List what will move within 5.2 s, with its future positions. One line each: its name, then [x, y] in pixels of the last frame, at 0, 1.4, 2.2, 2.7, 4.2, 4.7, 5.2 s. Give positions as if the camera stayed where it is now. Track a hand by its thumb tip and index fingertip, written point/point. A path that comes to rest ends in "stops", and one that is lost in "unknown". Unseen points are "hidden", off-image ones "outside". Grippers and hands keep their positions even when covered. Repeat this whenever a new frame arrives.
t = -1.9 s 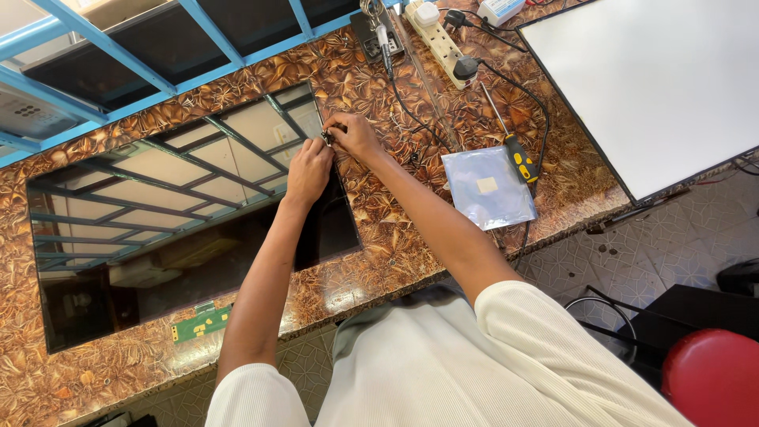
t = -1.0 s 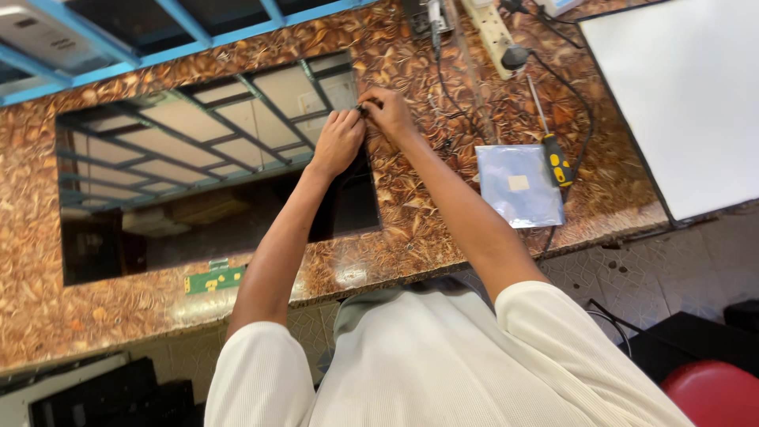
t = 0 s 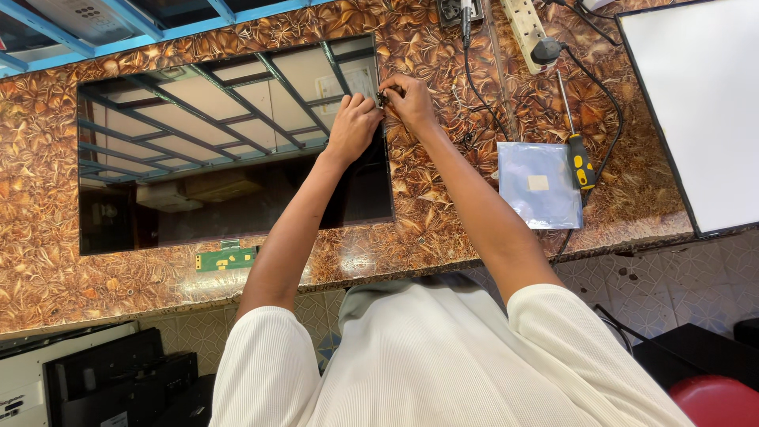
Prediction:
left hand: [382, 114]/[377, 120] [380, 118]/[375, 122] [380, 118]/[378, 112] [384, 118]/[381, 116] [368, 85]/[369, 88] [371, 89]/[379, 83] [378, 91]/[375, 88]
right hand: [383, 91]/[378, 89] [383, 91]/[378, 88] [383, 89]/[376, 86] [384, 92]/[376, 87] [379, 93]/[373, 85] [386, 87]/[383, 84] [390, 81]/[384, 75]

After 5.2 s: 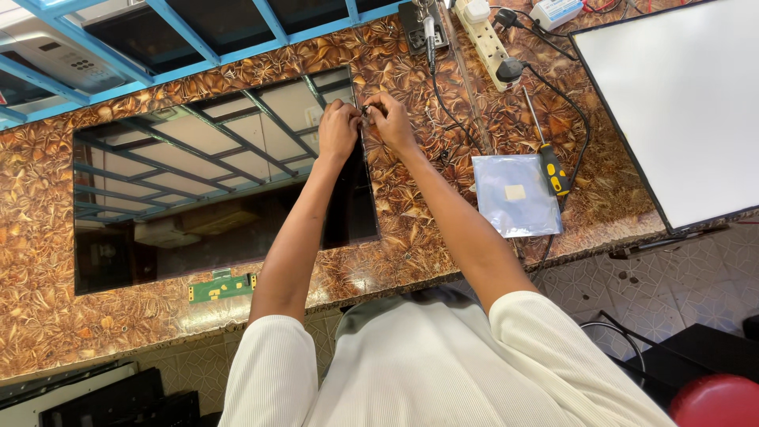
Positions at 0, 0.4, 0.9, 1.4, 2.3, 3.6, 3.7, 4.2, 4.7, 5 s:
small metal razor blade: [364, 115] [362, 115] [363, 123] [374, 107] [391, 119] [359, 127] stops
left hand: [359, 118]/[356, 116] [356, 106]/[355, 106] [369, 141]/[371, 143] [349, 231]/[354, 232] [370, 241]/[371, 238] [391, 236]/[398, 224] [393, 236]/[396, 220] stops
right hand: [369, 109]/[363, 104] [368, 108]/[363, 95] [378, 116]/[367, 120] [375, 100]/[372, 96] [404, 112]/[388, 107] [352, 119]/[359, 117] [354, 114]/[357, 114] [350, 120]/[356, 116] [358, 121]/[359, 119] [358, 124]/[361, 123]

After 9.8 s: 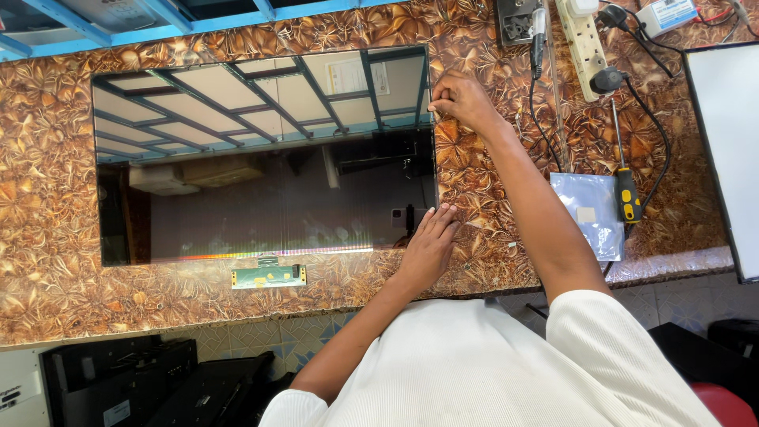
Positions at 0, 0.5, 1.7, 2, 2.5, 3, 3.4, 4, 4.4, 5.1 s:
small metal razor blade: [434, 114] [436, 107] [434, 114] [433, 114] [430, 107] [434, 97] hidden hidden hidden hidden
left hand: [453, 243]/[460, 223] [453, 242]/[460, 222] [454, 246]/[459, 226] [459, 225]/[461, 219] [418, 98]/[420, 99] [424, 103]/[422, 102] [425, 103]/[423, 101] [426, 107]/[423, 101] [425, 105]/[425, 99] [414, 80]/[412, 89]
right hand: [428, 107]/[436, 102] [433, 98]/[437, 100] [427, 106]/[431, 106] [429, 104]/[433, 104] [428, 99]/[433, 97] [436, 87]/[435, 87] [460, 84]/[444, 80] [464, 91]/[452, 86] [460, 93]/[451, 90] [424, 102]/[428, 98]

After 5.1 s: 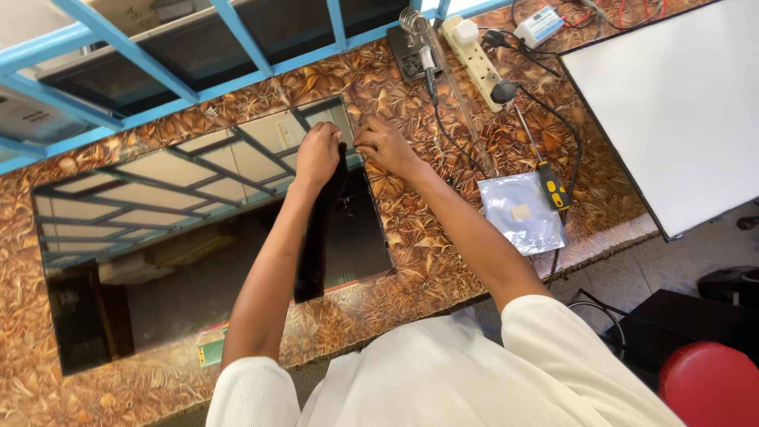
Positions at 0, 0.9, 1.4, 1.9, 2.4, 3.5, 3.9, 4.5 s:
left hand: [338, 131]/[339, 139] [476, 245]/[491, 232] [410, 277]/[421, 274] [412, 283]/[420, 278] [417, 287]/[424, 284] [394, 225]/[398, 219] [350, 151]/[352, 150] [349, 145]/[348, 145]
right hand: [353, 148]/[356, 143] [350, 150]/[349, 145] [354, 145]/[352, 141] [359, 143]/[355, 140] [356, 152]/[356, 150] [353, 149]/[361, 146] [358, 135]/[361, 135] [393, 134]/[375, 125]

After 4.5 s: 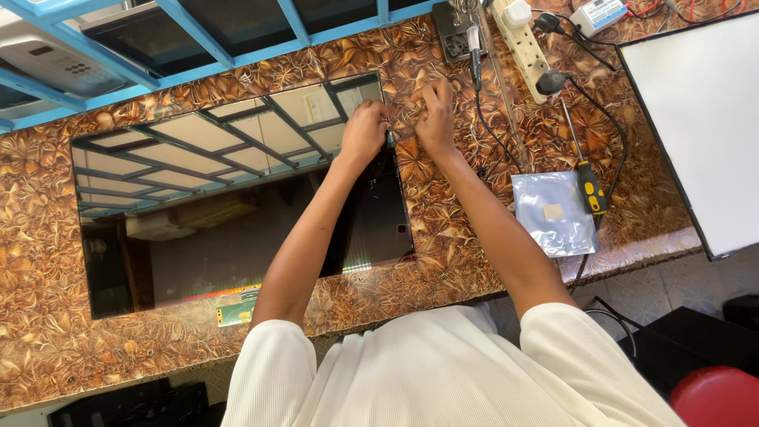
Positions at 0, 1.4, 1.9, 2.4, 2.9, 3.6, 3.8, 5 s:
small metal razor blade: hidden hidden hidden hidden [396, 116] [390, 107] [393, 105] [388, 98]
left hand: [385, 122]/[384, 121] [393, 131]/[390, 121] [393, 127]/[387, 130] [388, 117]/[385, 120] [380, 112]/[393, 105] [391, 100]/[385, 98] [396, 96]/[392, 96] [382, 90]/[383, 89]
right hand: [434, 114]/[416, 102] [402, 114]/[399, 109] [394, 127]/[393, 113] [393, 123]/[394, 117] [397, 108]/[398, 107] [389, 120]/[390, 101] [390, 116]/[394, 106] [387, 107]/[388, 92]

